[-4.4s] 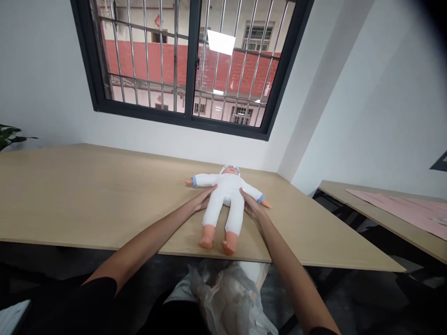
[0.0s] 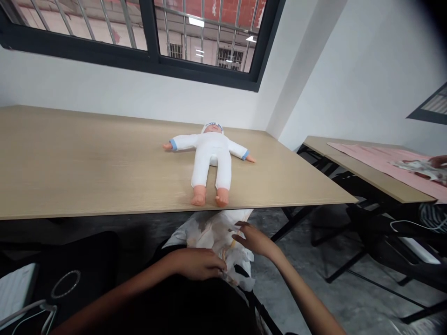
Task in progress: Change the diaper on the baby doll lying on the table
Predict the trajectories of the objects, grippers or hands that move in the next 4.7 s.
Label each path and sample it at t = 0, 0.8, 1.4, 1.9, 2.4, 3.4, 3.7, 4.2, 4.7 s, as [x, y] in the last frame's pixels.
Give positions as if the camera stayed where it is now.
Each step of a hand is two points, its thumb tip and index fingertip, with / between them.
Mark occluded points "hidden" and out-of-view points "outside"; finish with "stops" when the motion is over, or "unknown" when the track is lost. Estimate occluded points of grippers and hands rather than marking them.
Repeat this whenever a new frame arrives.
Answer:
baby doll in white outfit: [213, 154] [213, 154] [213, 154] [210, 151] [213, 127] [210, 124] [209, 124] [214, 142] [212, 149]
white diaper with colorful print: [222, 244] [218, 254] [230, 218] [255, 212] [332, 178] [218, 169] [210, 166] [214, 176] hidden
left hand: [223, 277]/[232, 287] [204, 262]/[210, 258] [201, 181]/[204, 184] [201, 161]/[220, 166] [210, 91]/[234, 98] [186, 66]/[219, 73] [185, 67]/[218, 74] [207, 121]/[232, 128] [207, 162]/[225, 163]
right hand: [231, 235]/[229, 229] [209, 266]/[207, 255] [238, 202]/[228, 196] [278, 181]/[268, 177] [308, 134]/[312, 133] [209, 188]/[200, 177] [202, 186]/[192, 178] [200, 188]/[195, 181] unknown

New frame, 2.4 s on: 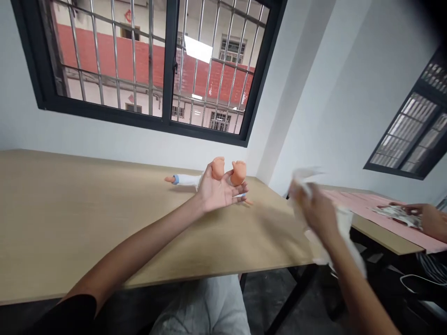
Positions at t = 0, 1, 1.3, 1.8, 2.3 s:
baby doll in white outfit: [217, 181] [213, 178] [211, 177] [215, 193] [212, 198]
white diaper with colorful print: [330, 233] [216, 219] [208, 215] [211, 227] hidden
left hand: [221, 163]/[239, 168] [204, 145]/[227, 150] [203, 146]/[226, 150] [218, 184]/[238, 190] [213, 219]/[230, 220]
right hand: [299, 193]/[301, 191] [210, 245]/[201, 231] [202, 243]/[192, 233] [202, 246]/[196, 236] unknown

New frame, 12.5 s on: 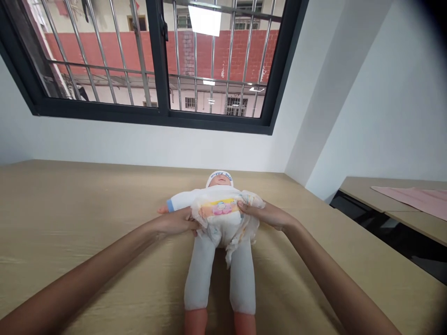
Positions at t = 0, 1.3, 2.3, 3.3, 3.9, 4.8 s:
white diaper with colorful print: [225, 219] [225, 225] [225, 227] [231, 227] [228, 227] [227, 226]
left hand: [210, 226]/[212, 227] [206, 212]/[208, 214] [200, 220]/[199, 222] [252, 253]/[249, 211] [244, 234]/[239, 205] [245, 235]/[244, 209]
right hand: [241, 203]/[231, 196] [246, 215]/[240, 216] [243, 220]/[247, 224] [248, 215]/[248, 212] [244, 221]/[250, 217] [243, 205]/[240, 197]

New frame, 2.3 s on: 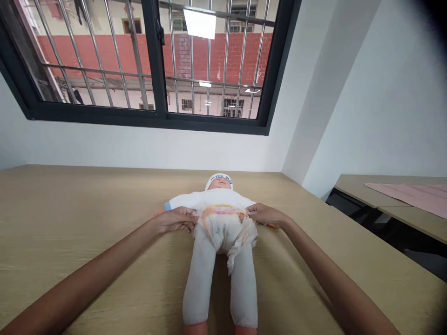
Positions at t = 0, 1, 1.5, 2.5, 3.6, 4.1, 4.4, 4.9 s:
left hand: [200, 220]/[199, 223] [251, 251]/[247, 209] [242, 233]/[237, 204] [244, 233]/[242, 208] [243, 237]/[249, 217] [242, 241]/[255, 231] [245, 242]/[255, 231] [244, 242]/[253, 227]
right hand: [241, 219]/[245, 223] [246, 214]/[246, 211] [242, 219]/[248, 215] [241, 204]/[238, 197] [251, 242]/[249, 239] [262, 221]/[261, 227] [265, 238]/[253, 224] [263, 217]/[250, 204]

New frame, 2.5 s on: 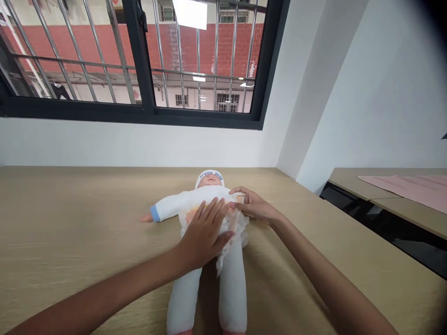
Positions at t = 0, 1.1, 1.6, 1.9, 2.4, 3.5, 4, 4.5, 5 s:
left hand: [233, 234]/[231, 206] [232, 237]/[238, 216] [231, 242]/[244, 230] [234, 243]/[244, 231] [233, 243]/[242, 226] [236, 245]/[242, 225] [235, 244]/[238, 241] [232, 242]/[238, 238] [233, 243]/[237, 236]
right hand: [230, 203]/[229, 195] [241, 241]/[240, 238] [252, 220]/[252, 226] [255, 237]/[244, 223] [252, 216]/[240, 202] [241, 223]/[233, 216] [239, 216]/[234, 211] [240, 220]/[232, 214] [245, 211]/[241, 206]

